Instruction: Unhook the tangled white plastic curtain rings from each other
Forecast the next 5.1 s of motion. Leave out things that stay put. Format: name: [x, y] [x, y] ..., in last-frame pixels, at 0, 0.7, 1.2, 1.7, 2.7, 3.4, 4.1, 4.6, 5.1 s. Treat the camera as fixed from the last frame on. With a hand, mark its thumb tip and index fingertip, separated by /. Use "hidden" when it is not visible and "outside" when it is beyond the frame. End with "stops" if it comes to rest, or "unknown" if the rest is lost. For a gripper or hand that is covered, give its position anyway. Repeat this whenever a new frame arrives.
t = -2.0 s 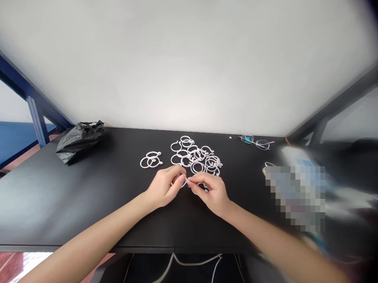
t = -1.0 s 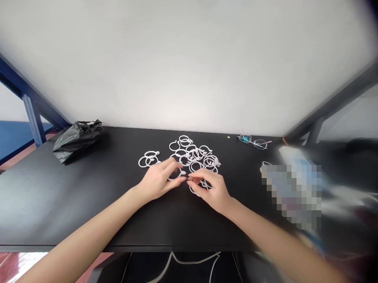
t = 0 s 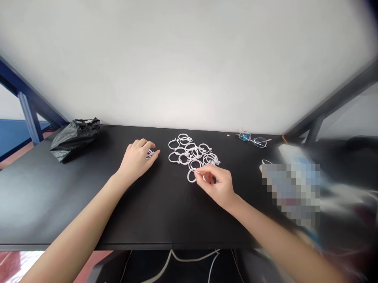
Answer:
white plastic curtain ring: [193, 175] [187, 169] [183, 175] [178, 176] [177, 180] [149, 152] [148, 152] [154, 152] [154, 152]
white plastic curtain ring: hidden [190, 180] [190, 180] [190, 180] [190, 180] [190, 180] [190, 180] [186, 178] [180, 175]
left hand: [158, 151]/[154, 151] [189, 174]/[191, 169] [185, 168]/[187, 171] [184, 177]/[185, 172] [184, 179]/[183, 178] [158, 152]/[148, 151] [156, 152]/[147, 147] [186, 172]/[187, 168] [182, 166]/[187, 170]
right hand: [198, 174]/[197, 176] [194, 177]/[188, 181] [193, 177]/[190, 172] [191, 181]/[186, 180] [190, 186]/[192, 193] [184, 193]/[185, 190] [188, 184]/[187, 190] [187, 183]/[188, 189] [191, 179]/[187, 175]

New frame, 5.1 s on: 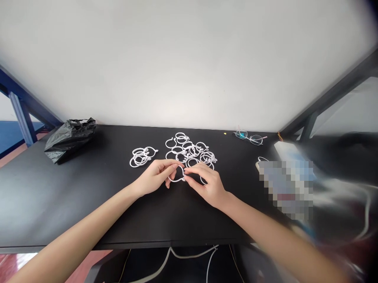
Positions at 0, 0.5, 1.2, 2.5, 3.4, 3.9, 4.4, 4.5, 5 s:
white plastic curtain ring: [176, 173] [177, 172] [174, 180] [142, 152] hidden hidden hidden hidden hidden
white plastic curtain ring: hidden hidden hidden [181, 157] [181, 157] [179, 163] [183, 169] stops
white plastic curtain ring: hidden hidden hidden hidden hidden [184, 162] [185, 169] stops
left hand: [179, 165]/[184, 168] [180, 168]/[185, 166] [181, 178]/[179, 179] [156, 153]/[146, 151] [174, 166]/[178, 161] [175, 170]/[178, 172] [179, 171]/[180, 169] [178, 170]/[180, 168] [178, 171]/[178, 172]
right hand: [188, 177]/[184, 174] [188, 177]/[185, 178] [184, 186]/[190, 193] [191, 172]/[189, 174] [190, 173]/[188, 176] [190, 173]/[189, 172] [188, 174]/[187, 170] [188, 174]/[187, 170] [182, 182]/[184, 178]

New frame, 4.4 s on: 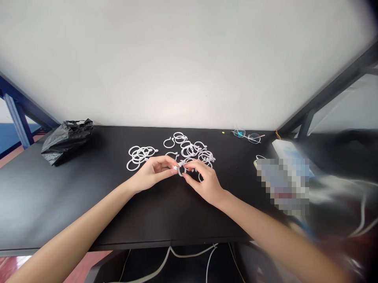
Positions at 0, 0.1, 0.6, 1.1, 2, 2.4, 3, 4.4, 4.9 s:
white plastic curtain ring: [180, 169] [180, 169] [179, 172] [176, 166] [171, 167] [173, 184] [174, 175] [171, 174] [134, 149]
left hand: [177, 171]/[178, 169] [176, 170]/[178, 168] [175, 171]/[175, 172] [176, 168]/[176, 168] [174, 161]/[169, 162] [179, 169]/[176, 170] [182, 183]/[182, 170] [182, 178]/[177, 174] [143, 146]/[137, 143]
right hand: [186, 173]/[184, 170] [186, 173]/[184, 170] [180, 182]/[182, 178] [187, 173]/[183, 174] [187, 172]/[182, 172] [182, 184]/[177, 178] [187, 175]/[183, 176] [184, 178]/[181, 178] [187, 175]/[184, 172]

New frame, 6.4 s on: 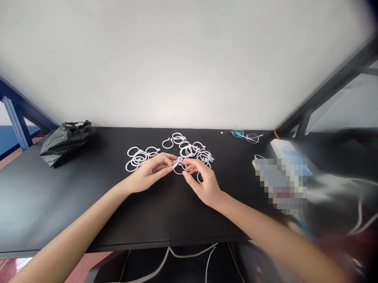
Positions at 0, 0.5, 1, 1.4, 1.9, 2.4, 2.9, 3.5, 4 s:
white plastic curtain ring: [175, 162] [179, 173] [175, 170] [176, 171] [176, 170] [176, 174] [175, 174] [176, 173] [145, 153]
left hand: [171, 168]/[171, 171] [172, 180]/[172, 181] [177, 177]/[180, 167] [177, 177]/[180, 171] [177, 176]/[180, 170] [177, 180]/[181, 174] [176, 178]/[181, 173] [177, 179]/[181, 172] [150, 154]/[146, 148]
right hand: [186, 173]/[183, 163] [185, 172]/[184, 172] [185, 172]/[185, 171] [185, 173]/[186, 174] [186, 171]/[186, 173] [187, 174]/[190, 184] [187, 173]/[190, 184] [186, 173]/[190, 183] [185, 175]/[186, 179]

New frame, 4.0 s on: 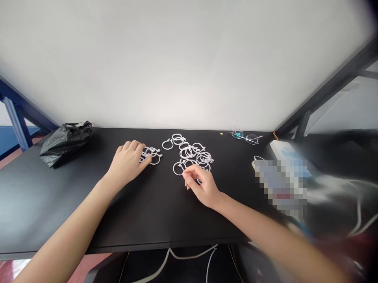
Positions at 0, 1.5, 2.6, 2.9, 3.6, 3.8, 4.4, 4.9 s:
white plastic curtain ring: [168, 145] [168, 145] [168, 145] [168, 145] [168, 141] [184, 150] [180, 171] [179, 181]
left hand: [150, 155]/[145, 149] [151, 158]/[146, 150] [166, 163]/[168, 159] [161, 163]/[163, 159] [170, 145]/[166, 148] [175, 151]/[171, 153] [187, 169]/[190, 169] [176, 172]/[181, 186]
right hand: [185, 176]/[185, 180] [183, 178]/[183, 183] [181, 179]/[182, 184] [182, 179]/[182, 184] [188, 173]/[188, 179] [192, 165]/[190, 159] [187, 168]/[189, 170] [184, 180]/[191, 190]

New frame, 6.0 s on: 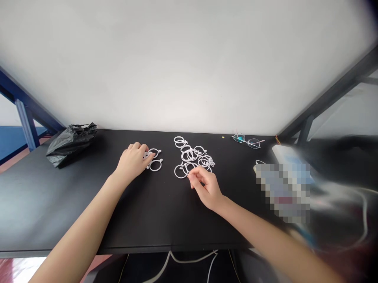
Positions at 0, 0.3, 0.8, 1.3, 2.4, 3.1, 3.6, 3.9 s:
white plastic curtain ring: [180, 171] [180, 171] [180, 170] [184, 170] [181, 178] [180, 174] [159, 159] [158, 159]
left hand: [153, 154]/[147, 153] [164, 153]/[160, 150] [181, 174]/[179, 179] [181, 167]/[177, 174] [178, 171]/[184, 177] [187, 176]/[185, 171] [165, 158]/[160, 154] [163, 161]/[160, 155]
right hand: [190, 175]/[191, 183] [191, 174]/[192, 181] [192, 174]/[192, 181] [190, 172]/[188, 164] [189, 183]/[195, 193] [194, 175]/[194, 184] [193, 175]/[191, 180] [193, 176]/[191, 181]

